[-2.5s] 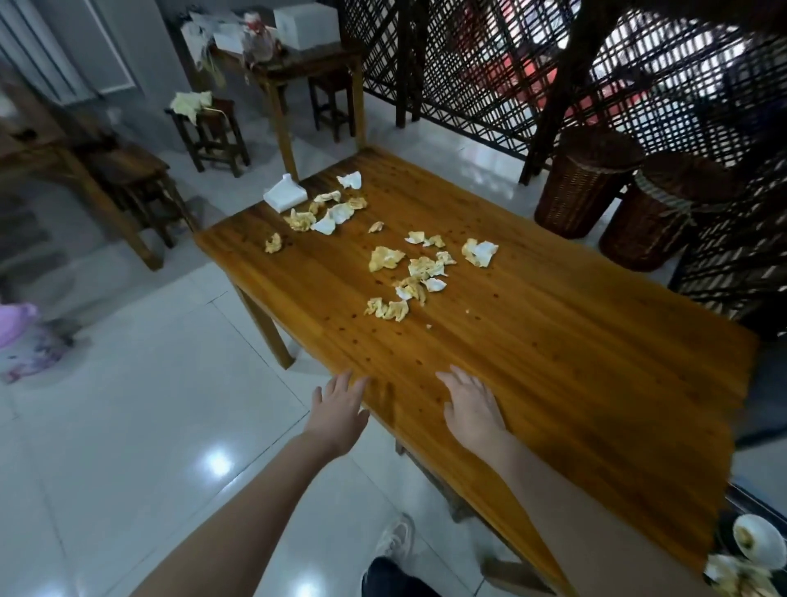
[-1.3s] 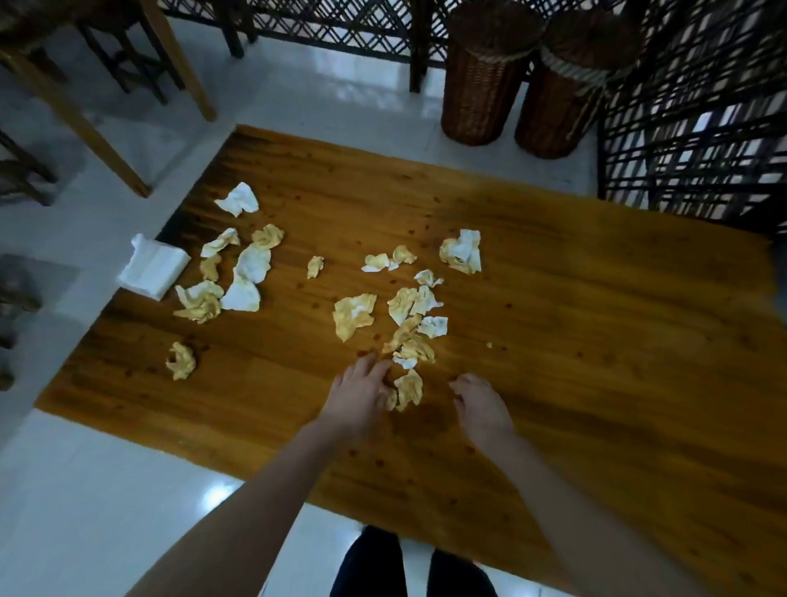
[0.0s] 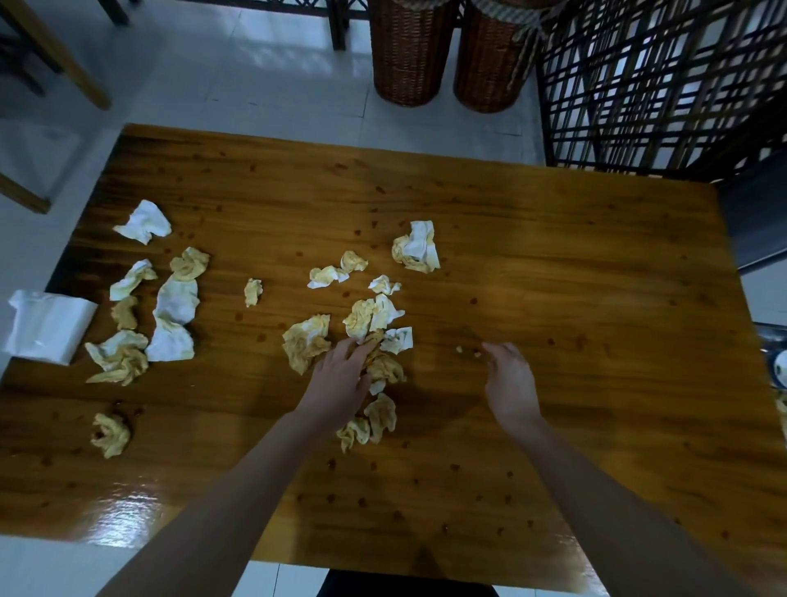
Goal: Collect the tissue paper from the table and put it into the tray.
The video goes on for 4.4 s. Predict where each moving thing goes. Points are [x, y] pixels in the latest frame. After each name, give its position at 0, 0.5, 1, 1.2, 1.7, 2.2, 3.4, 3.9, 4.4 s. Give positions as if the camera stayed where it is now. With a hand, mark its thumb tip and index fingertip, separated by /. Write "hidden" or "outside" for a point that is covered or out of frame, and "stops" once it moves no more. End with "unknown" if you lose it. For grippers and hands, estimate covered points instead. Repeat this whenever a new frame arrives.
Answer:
tiny tissue scrap: [459, 350] [459, 350] [459, 350] [459, 350] hidden hidden [408, 343] [428, 369] hidden
left hand: [370, 370]/[371, 334] [373, 371]/[373, 336] [371, 374]/[371, 342] [369, 377]/[370, 344] [361, 377]/[363, 346] [351, 389]/[353, 359] [327, 400]/[323, 367] [347, 401]/[349, 366] [340, 402]/[342, 369]
right hand: [498, 368]/[485, 338] [480, 360]/[474, 336] [470, 359]/[464, 334] [469, 359]/[462, 334] [460, 355]/[450, 339] [449, 374]/[432, 356] [409, 347]/[397, 326] [436, 382]/[428, 360] [425, 374]/[412, 364]

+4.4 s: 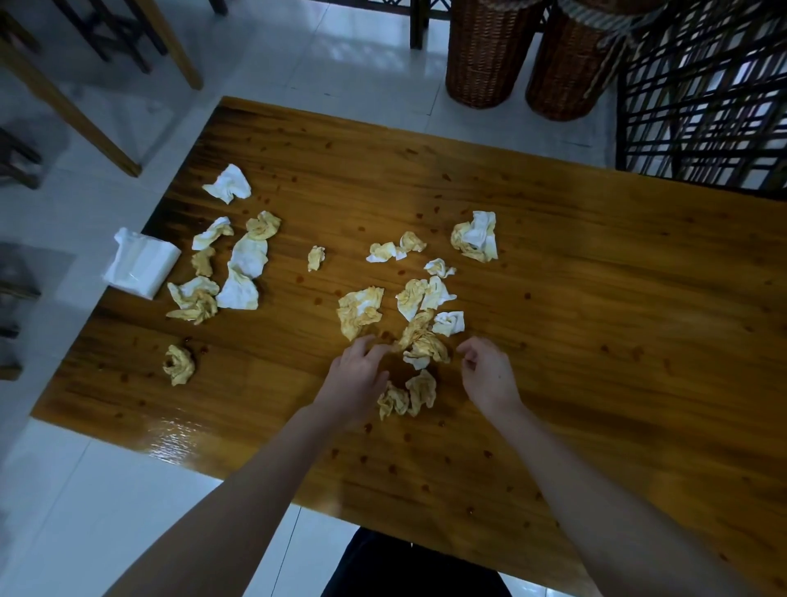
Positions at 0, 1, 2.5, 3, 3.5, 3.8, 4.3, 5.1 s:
crumpled yellowish tissue wad: [408, 395] [408, 395] [444, 395] [613, 471] outside outside outside outside
left hand: [385, 370]/[390, 340] [375, 372]/[375, 341] [438, 390]/[452, 375] unknown
right hand: [470, 358]/[457, 347] [443, 363]/[443, 364] [522, 405]/[522, 407] [691, 503]/[689, 501] outside outside outside outside

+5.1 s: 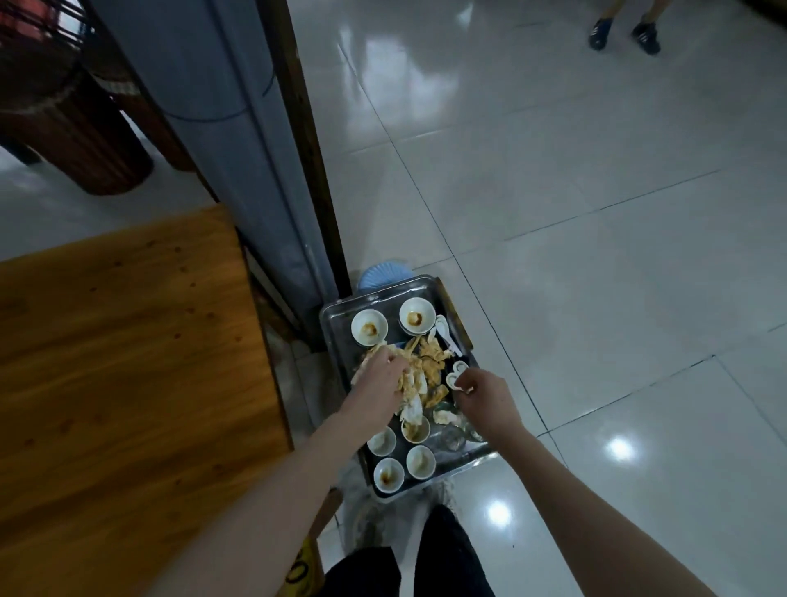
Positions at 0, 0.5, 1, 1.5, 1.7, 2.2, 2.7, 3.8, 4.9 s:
crumpled yellowish tissue wad: [405, 375] [423, 365] hidden hidden hidden hidden hidden hidden hidden
left hand: [398, 386]/[409, 369] [423, 390]/[412, 331] [318, 421]/[290, 377] outside outside outside outside outside outside
right hand: [462, 394]/[455, 386] [472, 359]/[464, 346] [382, 383]/[365, 350] [122, 594]/[113, 532] outside outside outside outside outside

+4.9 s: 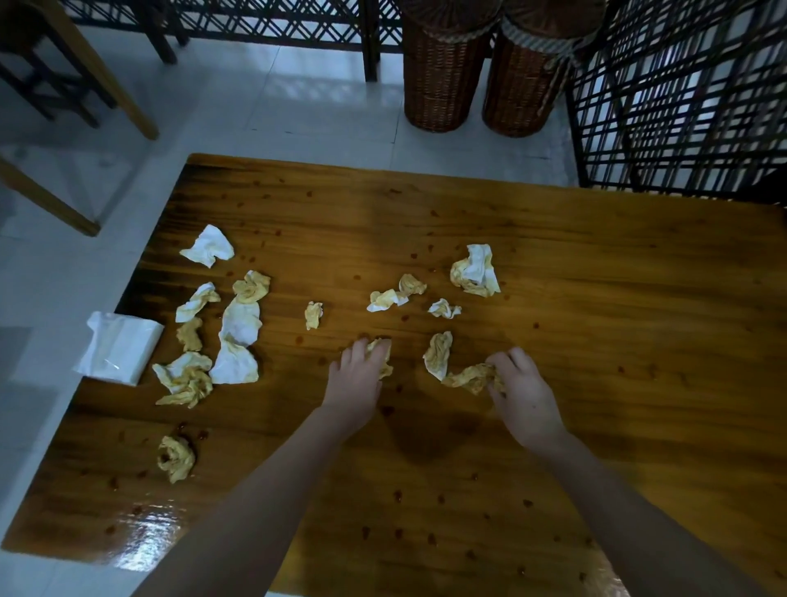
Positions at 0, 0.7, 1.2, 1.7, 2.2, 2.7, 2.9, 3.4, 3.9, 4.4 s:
broad yellow-stained tissue: [381, 357] [451, 342] [455, 354] [555, 377] outside outside outside outside outside outside
twisted brown and white tissues: [475, 377] [504, 380] [528, 397] [639, 451] outside outside outside outside outside outside
left hand: [376, 375]/[385, 332] [439, 359]/[458, 323] [426, 373]/[460, 340] [526, 396]/[570, 356] [771, 522]/outside outside outside outside outside outside
right hand: [491, 392]/[486, 367] [519, 389]/[515, 362] [543, 416]/[540, 384] [654, 475]/[660, 445] outside outside outside outside outside outside

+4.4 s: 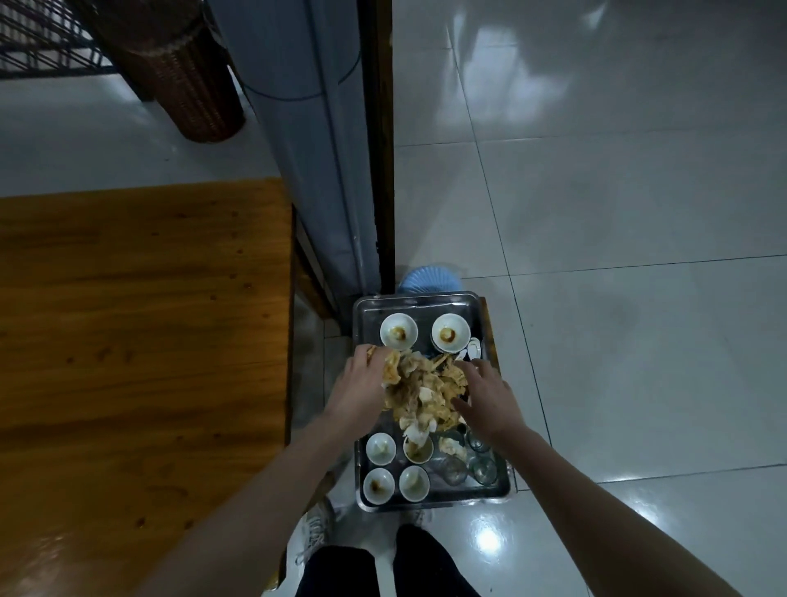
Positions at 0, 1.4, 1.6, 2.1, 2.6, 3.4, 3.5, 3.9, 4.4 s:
left hand: [370, 383]/[389, 343] [86, 552]/[62, 499] outside outside outside outside outside outside outside
right hand: [452, 399]/[457, 359] [168, 515]/[161, 462] [50, 569]/[48, 507] outside outside outside outside outside outside

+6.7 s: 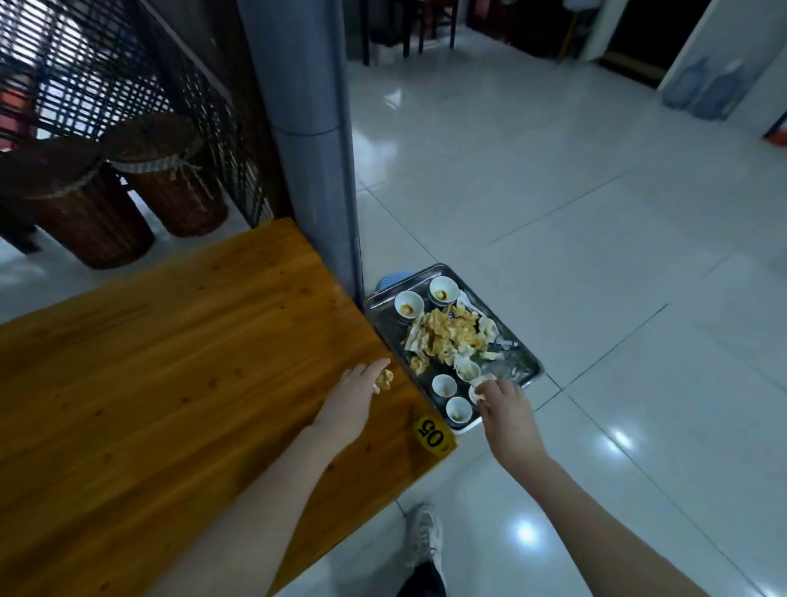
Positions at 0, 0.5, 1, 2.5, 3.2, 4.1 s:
small white and brown tissue: hidden [429, 324] [428, 306] hidden hidden hidden
white tissue with yellow edge: [484, 385] [510, 320] [487, 298] hidden hidden hidden
right hand: [487, 405]/[482, 397] [513, 326]/[509, 319] [487, 299]/[484, 292] [476, 280]/[457, 263] [388, 397]/[358, 366] outside

